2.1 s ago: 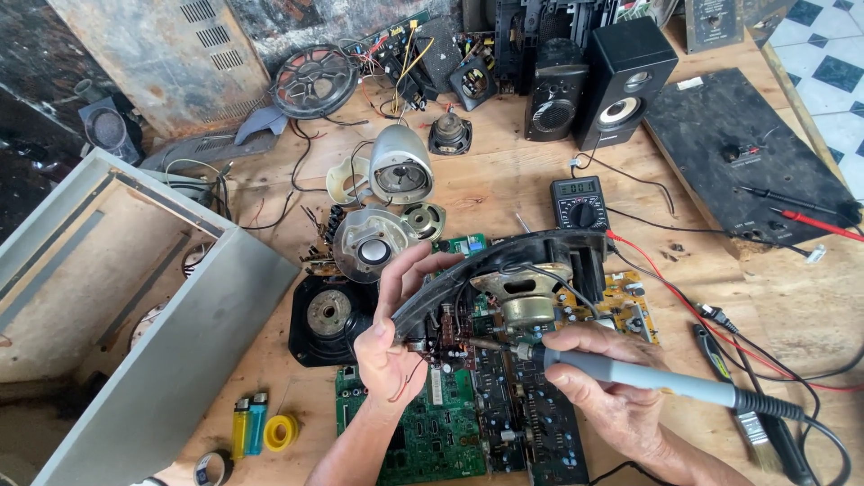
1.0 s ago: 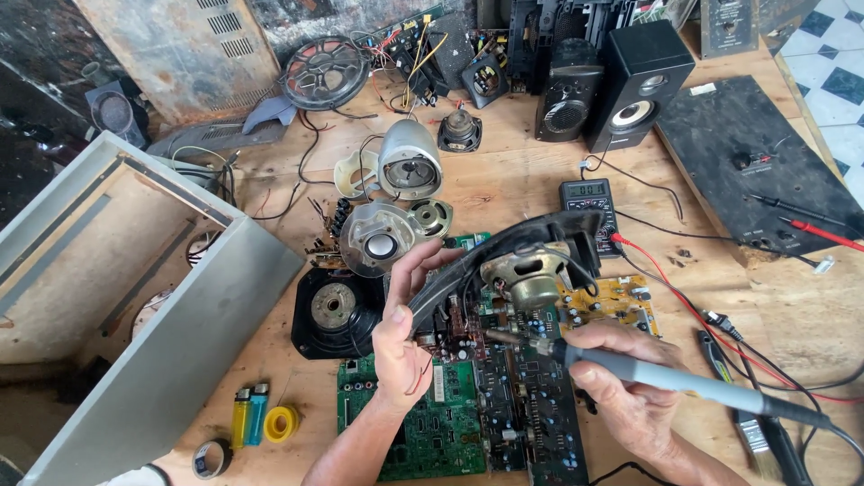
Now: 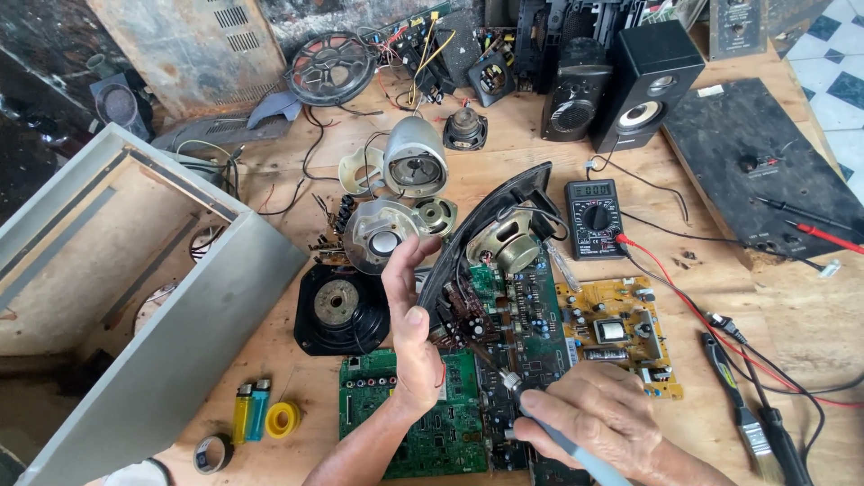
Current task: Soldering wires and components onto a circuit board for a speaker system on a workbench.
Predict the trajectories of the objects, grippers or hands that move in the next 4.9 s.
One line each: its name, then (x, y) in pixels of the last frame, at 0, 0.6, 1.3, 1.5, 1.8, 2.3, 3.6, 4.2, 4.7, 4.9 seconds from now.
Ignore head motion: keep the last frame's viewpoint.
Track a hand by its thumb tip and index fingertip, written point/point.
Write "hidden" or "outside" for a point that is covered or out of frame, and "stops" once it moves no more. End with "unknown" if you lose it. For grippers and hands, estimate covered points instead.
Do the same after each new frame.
black speaker panel with driver and small circuit board: (479, 254) (487, 252) (477, 251) (480, 251) (475, 249) (478, 252) (502, 263) (526, 287) (524, 285) (531, 288)
grey-blue soldering iron: (570, 447) (544, 436) (525, 437) (522, 438) (513, 433) (514, 430) (804, 330) (821, 316) (787, 324) (740, 320)
left hand: (418, 310)/(418, 242) (436, 312)/(427, 245) (409, 319)/(429, 259) (411, 330)/(431, 262) (406, 316)/(431, 262) (429, 301)/(433, 256) (422, 277)/(459, 233) (438, 285)/(478, 242) (440, 284)/(476, 244) (447, 294)/(480, 249)
right hand: (518, 424)/(527, 395) (494, 405)/(502, 384) (496, 405)/(490, 389) (504, 409)/(487, 392) (500, 405)/(479, 387) (501, 394)/(479, 381) (769, 320)/(749, 300) (780, 294)/(759, 283) (735, 306)/(719, 290) (691, 308)/(678, 290)

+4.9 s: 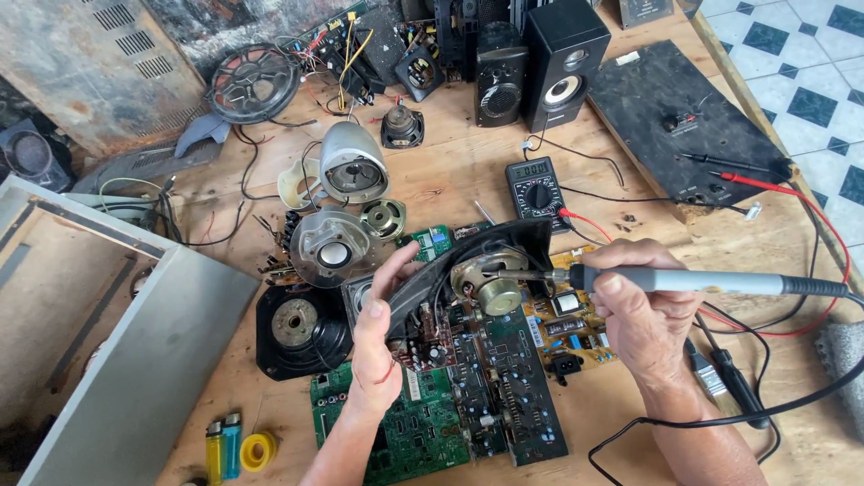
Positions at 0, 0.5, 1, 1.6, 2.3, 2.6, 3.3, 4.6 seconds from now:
black speaker panel with driver and small circuit board: (466, 281) (476, 289) (469, 287) (470, 282) (458, 269) (453, 267) (444, 260) (440, 263)
grey-blue soldering iron: (655, 281) (627, 279) (617, 276) (610, 275) (553, 370) (527, 387) (623, 359) (562, 353)
left hand: (380, 302)/(415, 250) (400, 306)/(431, 253) (393, 302)/(425, 253) (394, 301)/(421, 252) (394, 301)/(424, 252) (390, 304)/(422, 251) (359, 288)/(405, 244) (349, 290)/(400, 246)
right hand: (610, 276)/(600, 261) (579, 276)/(571, 265) (569, 273)/(563, 260) (561, 274)/(556, 261) (496, 337)/(508, 317) (485, 347)/(483, 339) (564, 333)/(574, 312) (524, 320)/(528, 307)

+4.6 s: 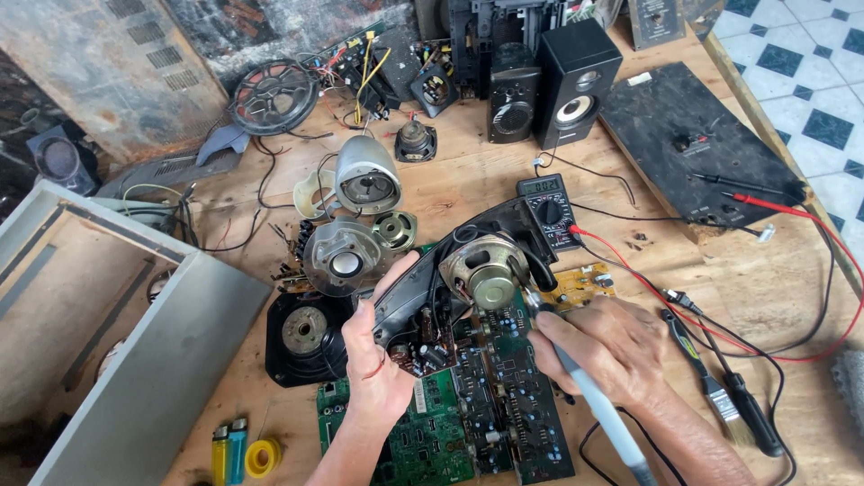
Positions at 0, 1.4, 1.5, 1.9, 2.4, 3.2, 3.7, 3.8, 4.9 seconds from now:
black speaker panel with driver and small circuit board: (454, 274) (452, 270) (453, 270) (449, 267) (450, 268) (431, 269) (434, 270) (438, 272) (429, 267)
grey-blue soldering iron: (574, 367) (582, 372) (557, 392) (529, 420) (523, 422) (536, 412) (536, 412) (534, 408) (574, 382)
left hand: (364, 297)/(415, 256) (376, 308)/(416, 258) (378, 310)/(416, 259) (382, 319)/(413, 263) (379, 315)/(414, 262) (340, 299)/(384, 253) (343, 302)/(386, 254) (345, 298)/(389, 250) (338, 303)/(382, 256)
right hand: (537, 333)/(541, 320) (520, 352)/(521, 336) (508, 367)/(511, 352) (478, 387)/(485, 375) (473, 387)/(487, 373) (488, 373)/(499, 358) (488, 375)/(497, 359) (486, 369)/(495, 355) (526, 343)/(535, 326)

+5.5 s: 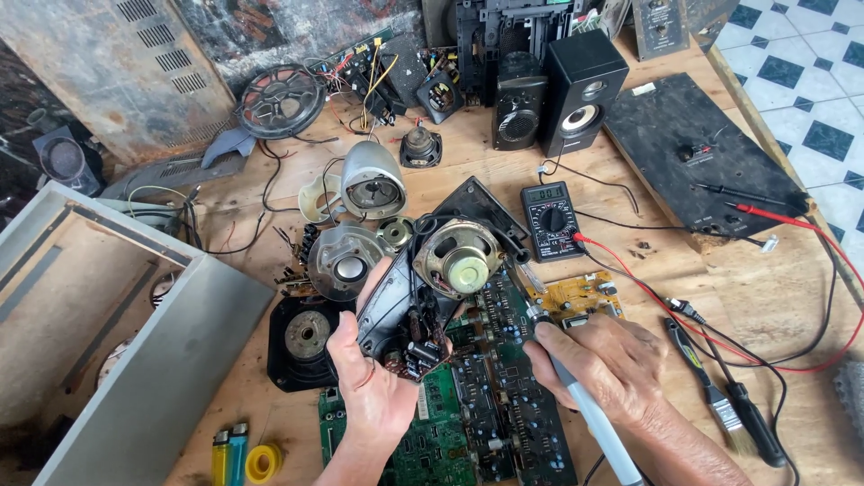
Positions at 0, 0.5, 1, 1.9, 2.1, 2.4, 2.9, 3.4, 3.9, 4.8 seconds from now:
black speaker panel with driver and small circuit board: (435, 275) (431, 271) (445, 276) (473, 285) (468, 286) (469, 284) (462, 275) (468, 281) (471, 282) (463, 281)
grey-blue soldering iron: (574, 386) (578, 384) (601, 429) (580, 414) (596, 413) (568, 418) (534, 416) (534, 423) (543, 402) (534, 438)
left hand: (346, 308)/(390, 260) (340, 311)/(386, 259) (364, 329)/(403, 267) (387, 332)/(434, 277) (385, 335)/(430, 280) (384, 332)/(432, 275) (384, 325)/(420, 268) (392, 332)/(428, 274) (403, 337)/(435, 276) (379, 333)/(417, 272)
right hand: (530, 340)/(538, 328) (534, 344)/(542, 325) (543, 400)/(550, 372) (518, 397)/(520, 370) (536, 399)/(540, 375) (514, 392)/(516, 373) (483, 387)/(487, 370) (483, 388)/(490, 373) (482, 374)/(493, 358) (489, 420)/(492, 387)

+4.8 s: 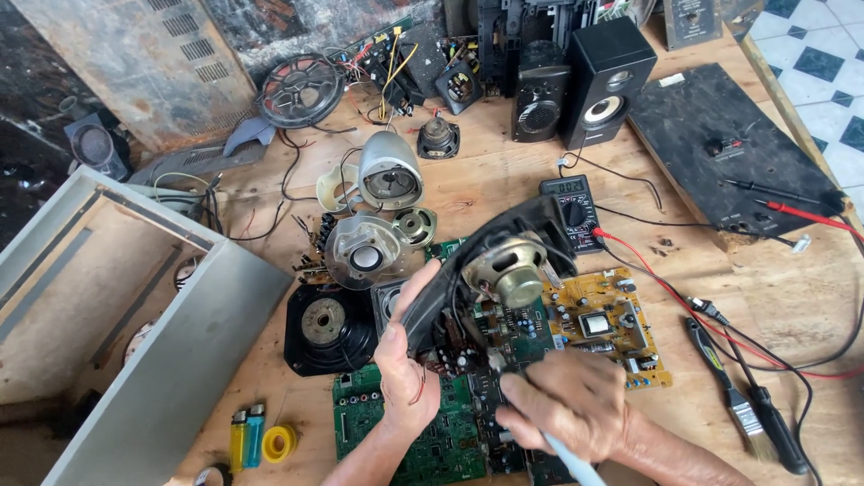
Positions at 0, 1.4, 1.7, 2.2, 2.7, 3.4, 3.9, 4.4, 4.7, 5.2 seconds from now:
black speaker panel with driver and small circuit board: (478, 273) (473, 281) (474, 278) (468, 274) (474, 287) (480, 292) (476, 286) (483, 288) (485, 287) (483, 276)
grey-blue soldering iron: (547, 432) (608, 360) (604, 360) (607, 376) (602, 388) (599, 391) (606, 396) (600, 394) (604, 385) (603, 376)
left hand: (394, 323)/(432, 264) (363, 326)/(420, 272) (362, 317)/(418, 267) (353, 304)/(408, 255) (357, 316)/(420, 271) (371, 318)/(431, 274) (368, 316)/(425, 271) (376, 318)/(436, 274) (377, 320)/(438, 274) (382, 310)/(440, 259)
right hand: (501, 412)/(505, 379) (564, 340)/(546, 336) (556, 342)/(542, 339) (560, 355)/(545, 345) (551, 369)/(543, 356) (547, 371)/(536, 358) (552, 378)/(543, 362) (546, 376)/(535, 362) (549, 362)/(539, 353) (547, 352)/(539, 347)

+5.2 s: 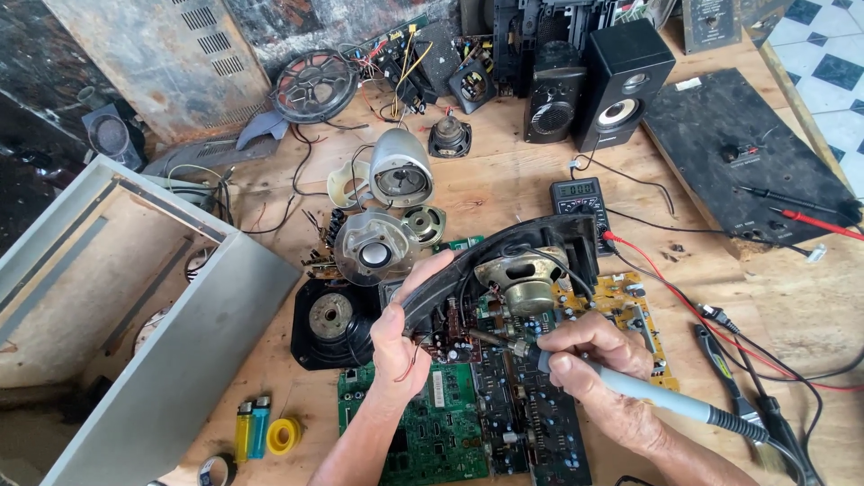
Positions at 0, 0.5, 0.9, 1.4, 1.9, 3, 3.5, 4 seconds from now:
black speaker panel with driver and small circuit board: (497, 274) (494, 272) (464, 252) (452, 245) (468, 255) (494, 285) (494, 286) (499, 292)
grey-blue soldering iron: (614, 379) (616, 374) (633, 373) (664, 355) (631, 372) (634, 400) (624, 391) (628, 404)
left hand: (395, 304)/(453, 256) (393, 294)/(447, 252) (369, 274)/(422, 234) (360, 266)/(407, 231) (369, 269)/(423, 232) (380, 291)/(448, 254) (377, 293)/(446, 255) (382, 301)/(453, 264)
right hand: (558, 353)/(550, 348) (560, 351)/(552, 344) (585, 349)/(574, 340) (614, 318)/(603, 310) (579, 347)/(567, 335) (575, 377)/(564, 359) (565, 370)/(557, 356) (569, 380)/(561, 364)

